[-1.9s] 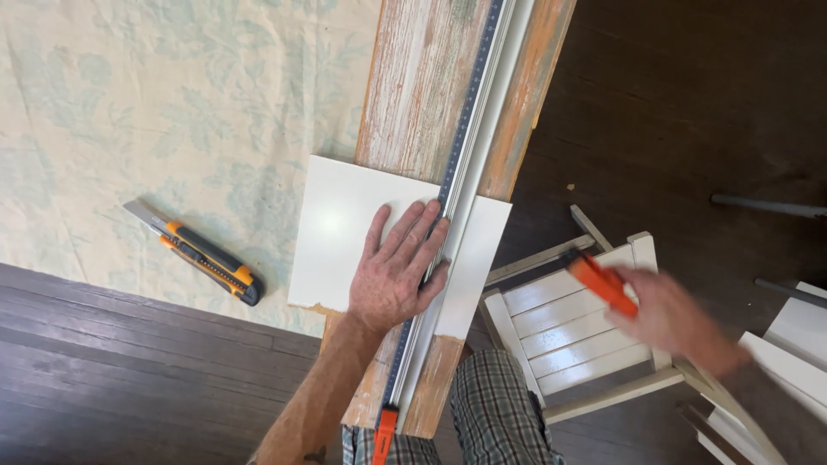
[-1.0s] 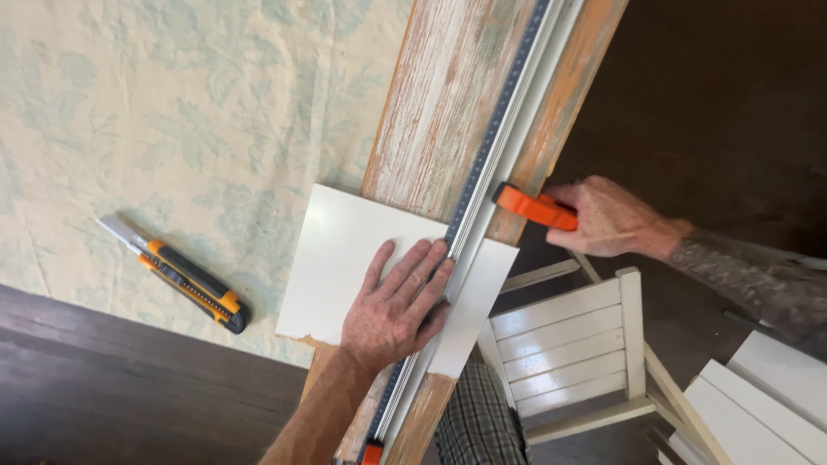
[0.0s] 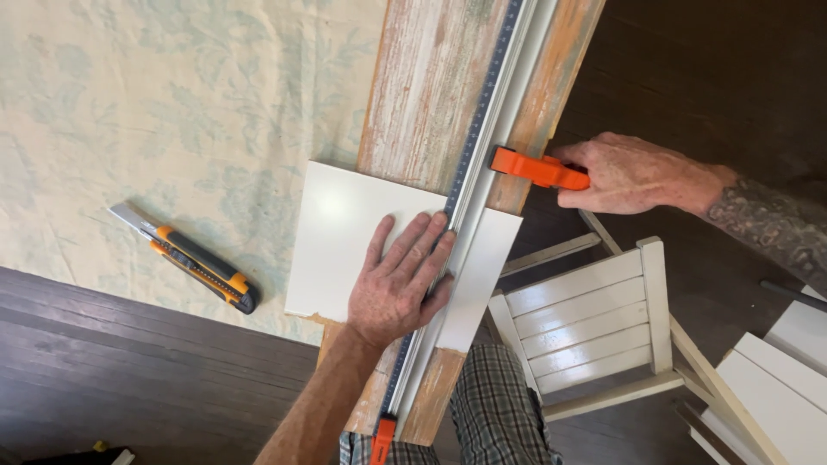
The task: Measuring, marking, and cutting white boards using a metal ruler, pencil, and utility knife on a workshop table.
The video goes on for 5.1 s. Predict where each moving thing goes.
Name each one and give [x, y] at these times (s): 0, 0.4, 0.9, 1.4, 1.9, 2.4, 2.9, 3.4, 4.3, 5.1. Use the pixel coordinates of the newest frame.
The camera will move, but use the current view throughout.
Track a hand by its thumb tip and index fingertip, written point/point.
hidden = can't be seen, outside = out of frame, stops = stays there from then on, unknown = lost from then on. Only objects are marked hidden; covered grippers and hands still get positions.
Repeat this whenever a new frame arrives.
orange spring clamp: [538, 169] [543, 168] [560, 172] stops
yellow and black utility knife: [191, 258] [191, 258] [162, 231] [494, 327] [456, 396] [473, 294] [470, 281] [443, 357] [429, 411] [477, 267]
left hand: [453, 274]/[454, 235] [452, 274]/[451, 234] [444, 269]/[447, 232] [451, 308]/[458, 228] [417, 321]/[452, 223] [413, 321]/[454, 224] [411, 320]/[454, 226] [421, 321]/[456, 220] [418, 326]/[457, 218] [416, 327]/[458, 224]
right hand: [561, 198]/[559, 189] [557, 203]/[555, 181] [180, 288]/[191, 228] [436, 351]/[499, 309] [437, 409]/[477, 377] [457, 320]/[497, 283] [457, 305]/[492, 262] [424, 380]/[458, 344] [412, 433]/[445, 395] [460, 299]/[499, 251]

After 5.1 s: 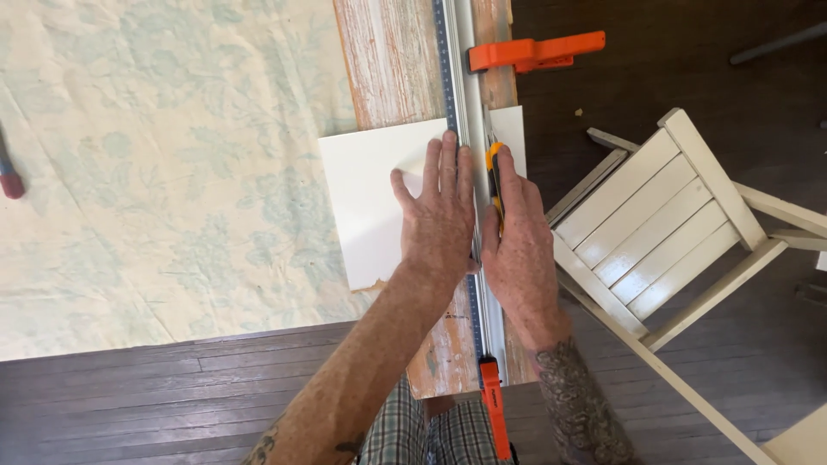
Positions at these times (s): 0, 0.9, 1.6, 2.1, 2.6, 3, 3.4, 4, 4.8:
yellow and black utility knife: [495, 171] [494, 198] [509, 335] [500, 173] [491, 170] [496, 218] [505, 309] [501, 177] [498, 208]
left hand: [471, 270]/[466, 154] [467, 268]/[466, 153] [475, 275]/[463, 147] [468, 268]/[466, 152] [464, 262]/[466, 152] [472, 269]/[466, 148] [479, 277]/[464, 148] [456, 263]/[466, 151] [460, 247]/[466, 147]
right hand: [492, 206]/[506, 144] [498, 237]/[505, 175] [508, 373]/[519, 315] [497, 213]/[510, 149] [491, 210]/[499, 148] [495, 256]/[508, 194] [505, 341]/[515, 286] [499, 215]/[511, 151] [494, 247]/[507, 184]

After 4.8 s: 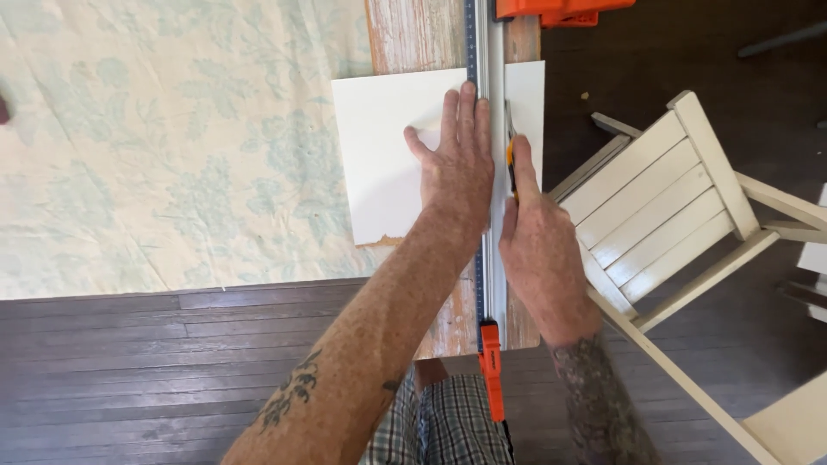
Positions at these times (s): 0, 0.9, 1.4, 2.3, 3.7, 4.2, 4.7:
yellow and black utility knife: [512, 163] [523, 182] [507, 122] [510, 271] [509, 147] [509, 260] [582, 265]
left hand: [465, 209]/[480, 102] [459, 229]/[481, 109] [451, 205]/[480, 109] [478, 240]/[478, 101] [470, 195]/[480, 101] [477, 237]/[478, 102] [480, 236]/[476, 119]
right hand: [505, 203]/[523, 138] [517, 216]/[538, 157] [503, 158]/[517, 90] [506, 306]/[523, 250] [509, 183]/[521, 114] [506, 295]/[523, 240] [546, 296]/[590, 246]

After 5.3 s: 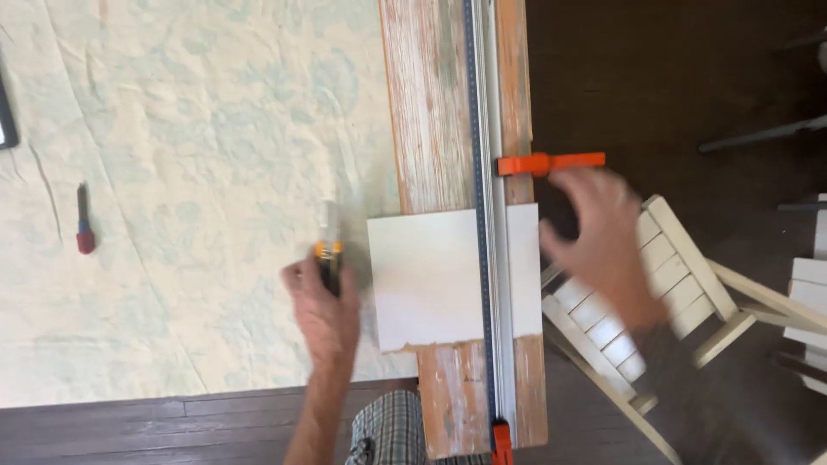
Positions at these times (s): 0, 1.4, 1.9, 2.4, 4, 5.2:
orange spring clamp: [547, 164] [514, 159] [471, 157] [391, 178] [261, 57] [261, 57]
orange spring clamp: [503, 443] hidden hidden [331, 352] [183, 73] [183, 73]
yellow and black utility knife: [328, 261] [318, 256] [318, 256] [318, 256] hidden [574, 265]
long metal ruler: [491, 200] [491, 200] [491, 200] [491, 200] [284, 48] [137, 80]
right hand: [538, 227]/[553, 175] [517, 173]/[525, 146] [489, 170]/[486, 134] [399, 209]/[402, 161] unknown

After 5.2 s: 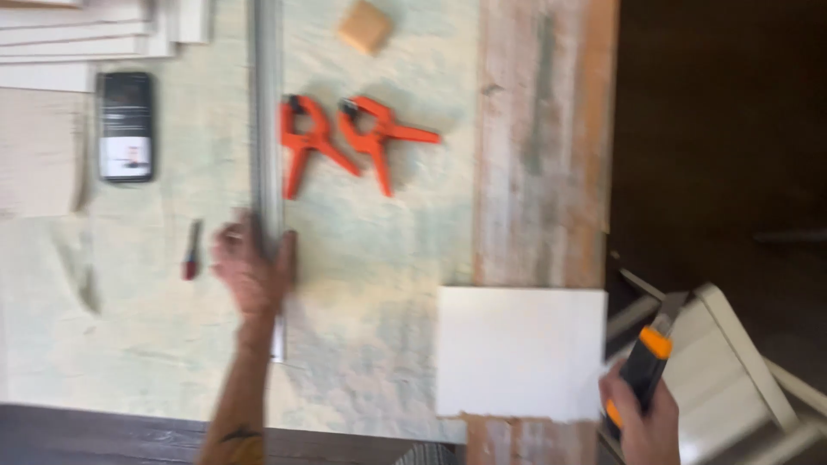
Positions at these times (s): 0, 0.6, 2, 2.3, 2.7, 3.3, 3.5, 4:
yellow and black utility knife: [645, 362] [660, 340] [640, 285] [637, 288] [636, 283] [636, 342] [627, 330] [623, 327]
long metal ruler: [267, 142] [289, 267] stops
white board with chipped edge: [521, 353] [536, 343] [541, 326] [542, 329] [541, 326] [546, 323] stops
left hand: [293, 238]/[246, 213] [550, 366]/[544, 306] [579, 358]/[577, 296] [580, 357]/[579, 295] [581, 358]/[580, 295] [592, 356]/[582, 293] stops
right hand: [616, 381]/[610, 376] [602, 346]/[616, 348] [599, 318]/[593, 308] [603, 314]/[579, 309] [622, 311]/[605, 306] [624, 366]/[652, 330] [622, 354]/[642, 314] [619, 354]/[634, 311]

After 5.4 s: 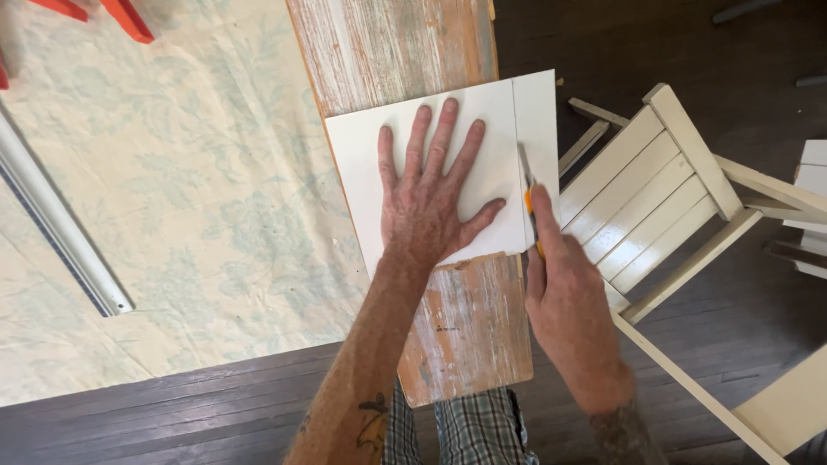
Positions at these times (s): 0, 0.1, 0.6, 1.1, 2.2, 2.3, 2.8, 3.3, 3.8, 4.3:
yellow and black utility knife: [531, 211] [532, 231] [577, 353] [531, 168] [529, 176] [530, 195] [543, 317] [533, 167] [530, 150] [529, 152]
right hand: [527, 254]/[541, 188] [531, 278]/[541, 212] [575, 386]/[574, 325] [527, 207]/[544, 148] [528, 223]/[539, 158] [529, 240]/[539, 176] [545, 355]/[548, 297] [527, 208]/[548, 149] [525, 190]/[544, 129] [525, 191]/[542, 131]

